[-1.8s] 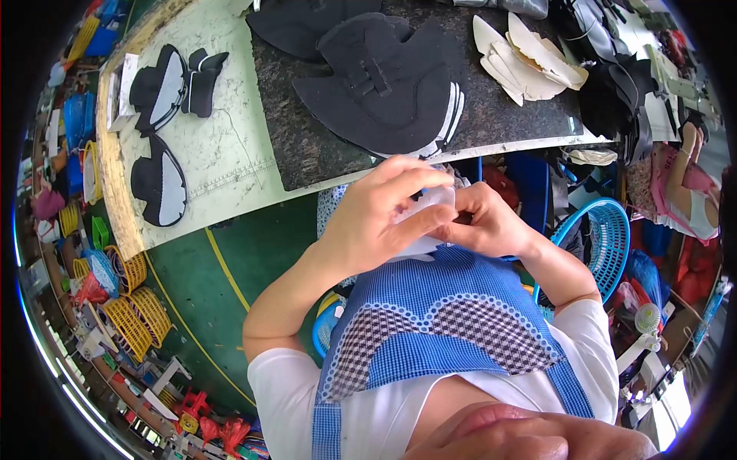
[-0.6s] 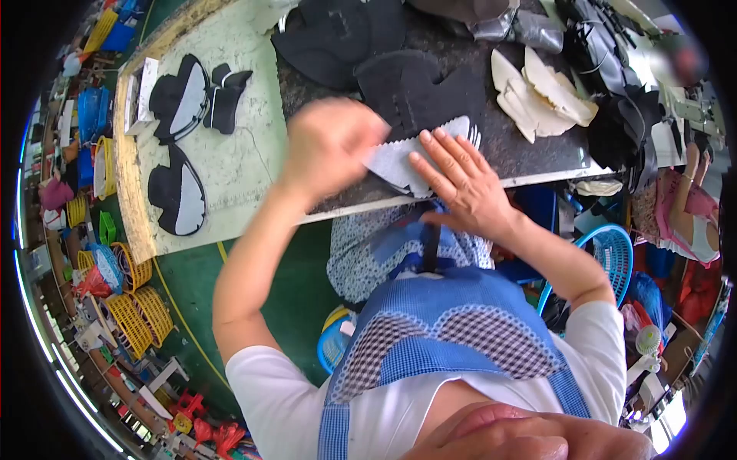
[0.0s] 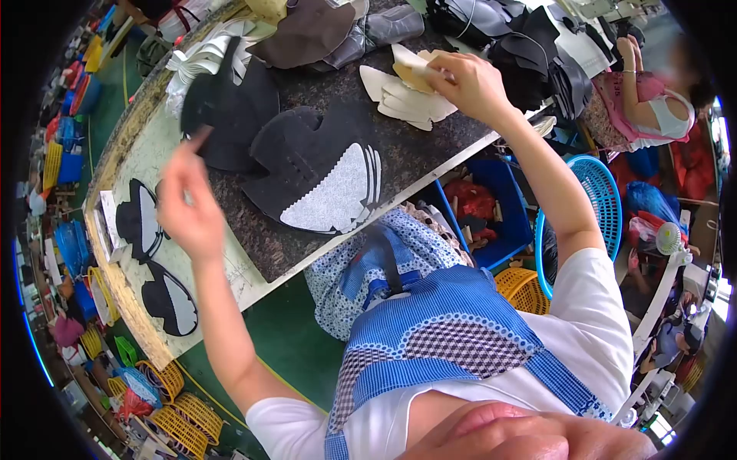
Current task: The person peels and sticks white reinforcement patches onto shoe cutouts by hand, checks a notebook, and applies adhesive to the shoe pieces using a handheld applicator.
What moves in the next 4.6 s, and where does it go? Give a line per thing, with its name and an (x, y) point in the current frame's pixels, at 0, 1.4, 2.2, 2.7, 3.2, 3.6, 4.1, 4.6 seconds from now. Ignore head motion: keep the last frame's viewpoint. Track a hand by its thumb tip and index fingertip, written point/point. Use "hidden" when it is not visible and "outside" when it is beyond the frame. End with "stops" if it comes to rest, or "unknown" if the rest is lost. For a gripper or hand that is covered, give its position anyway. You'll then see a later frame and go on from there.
white serrated reinforcement patch: (417, 69) (395, 213) (381, 268) (316, 201) (320, 197) (329, 196) hidden hidden
black shoe cutout: (219, 101) (297, 160) (297, 160) (297, 160) (297, 160) (297, 160) hidden hidden
black shoe cutout: hidden (227, 128) (227, 128) (227, 128) (227, 128) (227, 128) (289, 173) (289, 169)
stack of cream patches: (405, 97) (405, 97) (405, 97) (405, 97) (405, 97) (405, 97) (410, 92) (426, 78)
left hand: (196, 158)/(191, 141) (377, 232)/(396, 242) (400, 268)/(385, 228) (300, 212)/(261, 184) (303, 215)/(289, 219) (246, 166)/(244, 146) (335, 220)/(330, 206) (379, 117)/(384, 75)
right hand: (432, 75)/(436, 63) (415, 166)/(385, 187) (408, 281)/(407, 272) (344, 189)/(349, 176) (355, 180)/(369, 153) (377, 196)/(359, 167) (444, 67)/(441, 59) (400, 118)/(414, 98)

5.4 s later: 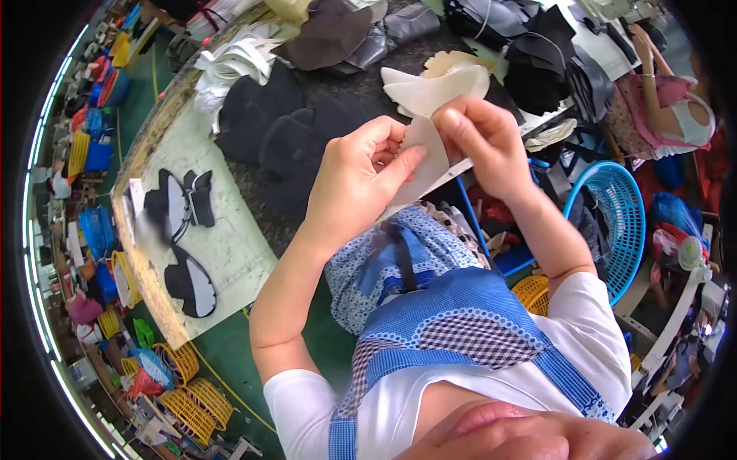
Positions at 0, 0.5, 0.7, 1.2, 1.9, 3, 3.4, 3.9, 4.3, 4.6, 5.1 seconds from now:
white serrated reinforcement patch: (419, 161) (442, 264) (443, 249) (445, 210) (330, 251) (332, 243) (315, 196) (320, 194) (314, 202) (332, 188) (320, 203)
tan backing paper: hidden hidden hidden (441, 186) (502, 216) hidden hidden hidden hidden hidden hidden
left hand: (424, 146)/(417, 145) (428, 266)/(427, 236) (434, 248)/(446, 235) (426, 225)/(422, 233) (237, 214)/(278, 234) (372, 255)/(356, 231) (340, 205)/(324, 199) (345, 202)/(335, 205) (308, 224)/(276, 222) (376, 243)/(349, 194) (266, 160)/(268, 133)
right hand: (442, 116)/(433, 129) (441, 266)/(439, 278) (445, 218)/(436, 230) (447, 184)/(428, 201) (514, 173)/(519, 163) (384, 239)/(380, 200) (346, 196)/(348, 178) (354, 197)/(367, 182) (351, 199)/(365, 182) (372, 149)/(395, 133) (372, 233)/(336, 186)

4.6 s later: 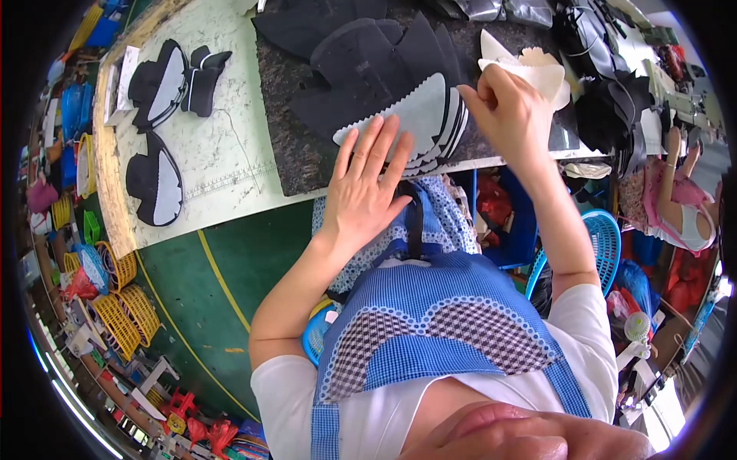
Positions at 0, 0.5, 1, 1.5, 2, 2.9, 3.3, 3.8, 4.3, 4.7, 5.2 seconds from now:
white serrated reinforcement patch: (409, 120) (398, 131) (450, 127) hidden hidden hidden hidden hidden hidden hidden hidden
white serrated reinforcement patch: hidden (538, 85) (536, 82) (435, 120) (414, 245) (520, 293) (439, 238) (403, 127) (393, 133) (403, 128) (403, 128)
black shoe cutout: (305, 23) (305, 23) outside (384, 77) stops
handwritten notebook: (586, 170) (586, 170) (586, 170) (586, 170) (586, 170) (586, 170) (586, 170) (586, 170) (586, 170) (586, 170) (655, 229)
left hand: (405, 199)/(409, 135) (313, 58)/(333, 29) (331, 1)/outside (449, 76)/(443, 96) (457, 225)/(443, 202) (478, 371)/(455, 323) (449, 205)/(438, 198) (367, 126)/(347, 110) (350, 105)/(346, 94) (314, 49)/(327, 33) (336, 37)/outside
right hand: (456, 101)/(489, 98) (413, 188)/(406, 120) (525, 90)/(542, 69) (461, 198)/(462, 139) (473, 208)/(474, 209) (573, 141)/(557, 143) (500, 244)/(490, 205) (434, 124)/(466, 124) (410, 199)/(388, 129) (617, 179)/(604, 188) (667, 268)/(660, 263)

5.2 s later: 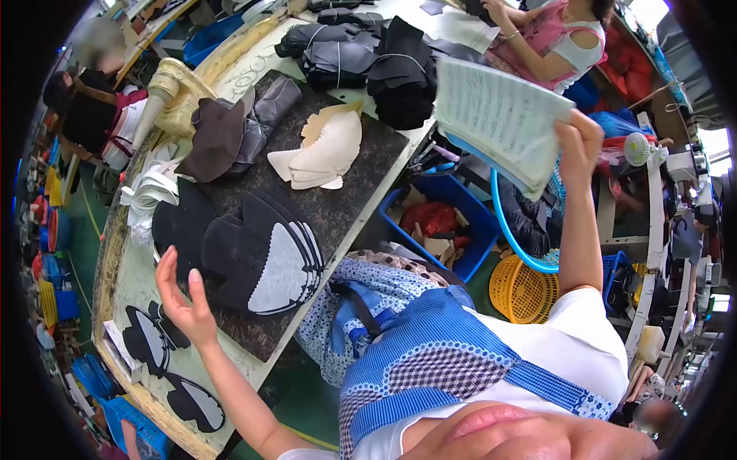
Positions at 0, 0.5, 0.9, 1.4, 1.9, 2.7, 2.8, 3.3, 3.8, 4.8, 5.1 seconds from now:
black shoe cutout: (181, 227) (181, 227) (181, 227) (181, 227) (181, 227) (243, 260) (250, 259) (234, 258) stops
handwritten notebook: (500, 122) (152, 337) (140, 397) (132, 400) stops
stack of cream patches: (320, 151) (320, 151) (320, 151) (320, 151) (320, 151) (316, 156) (315, 158) (322, 122) (336, 119) (364, 124) (263, 157)
tan-backed patch with curled tip: hidden hidden hidden hidden hidden hidden hidden hidden hidden (309, 138) (230, 130)
left hand: (193, 271)/(173, 251) (155, 356)/(145, 333) (148, 381)/(146, 377) (165, 360)/(160, 352) (226, 279)/(215, 264) (276, 302)/(272, 288) (292, 308)/(285, 293) (300, 214)/(280, 186) (332, 177)/(312, 147) (301, 155)/(290, 145) (270, 217)/(254, 180)
right hand: (557, 123)/(549, 127) (220, 192)/(232, 216) (292, 215)/(307, 220) (300, 199)/(308, 202) (302, 284)/(295, 279) (341, 152)/(327, 127) (339, 153)/(321, 126) (339, 135)/(335, 123) (341, 112)/(336, 112) (380, 122)/(360, 114) (272, 160)/(259, 152)

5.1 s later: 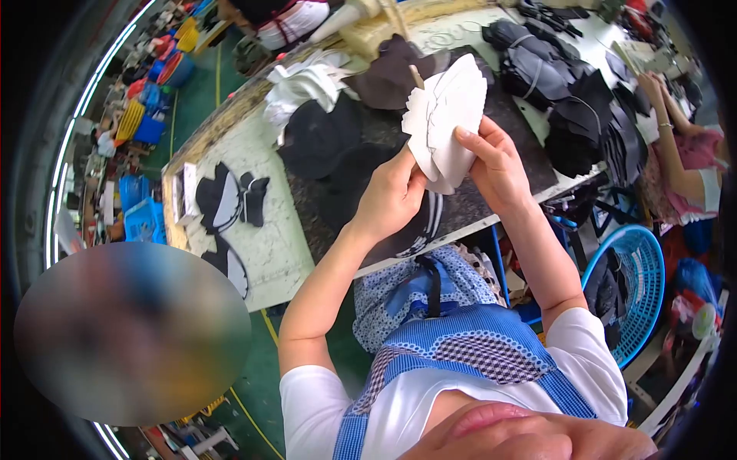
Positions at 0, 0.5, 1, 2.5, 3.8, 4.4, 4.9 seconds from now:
stack of cream patches: (446, 121) (361, 136) (319, 245) (300, 340) hidden hidden hidden
tan-backed patch with curled tip: (417, 77) (300, 131) (301, 181) (273, 236) (273, 236) (273, 236) (265, 233)
left hand: (425, 174)/(430, 136) (292, 200)/(265, 177) (240, 217)/(248, 201) (297, 344)/(294, 340) (273, 285)/(273, 285) (330, 315)/(330, 308) (297, 223)/(282, 224)
right hand: (460, 132)/(448, 116) (372, 142)/(352, 127) (339, 256)/(334, 245) (271, 322)/(271, 319) (260, 321)/(258, 316) (268, 339)/(267, 333) (382, 318)/(380, 312)

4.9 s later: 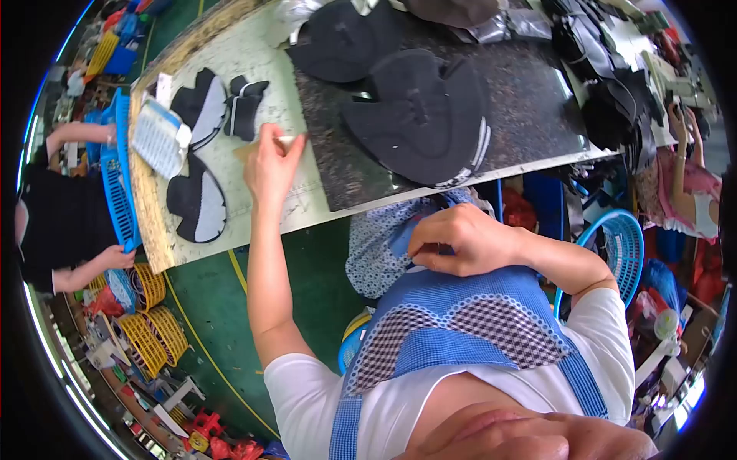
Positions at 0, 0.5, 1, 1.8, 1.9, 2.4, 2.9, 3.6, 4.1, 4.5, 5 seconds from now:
tan-backed patch with curled tip: (256, 149) (356, 200) (249, 251) (231, 261) (232, 261) (230, 261) (228, 261) (228, 261) (234, 257) (245, 255) (352, 222)
small bunch of cream patches: hidden hidden hidden hidden hidden hidden hidden hidden (257, 256) (282, 279) (308, 252)
left hand: (302, 138)/(281, 138) (376, 277)/(358, 261) (297, 265)/(297, 261) (253, 212)/(254, 209) (254, 213)/(255, 211) (254, 219)/(255, 216) (254, 222)/(255, 219) (253, 230)/(253, 228) (262, 261)/(264, 261) (292, 281)/(289, 276) (319, 264)/(318, 257)
right hand: (424, 262)/(421, 255) (347, 209)/(340, 191) (246, 248)/(240, 246) (238, 256)/(237, 248) (239, 256)/(239, 248) (237, 253)/(237, 251) (236, 253)/(231, 255) (235, 252)/(233, 253) (238, 253)/(234, 247) (237, 251)/(231, 244) (354, 225)/(348, 229)

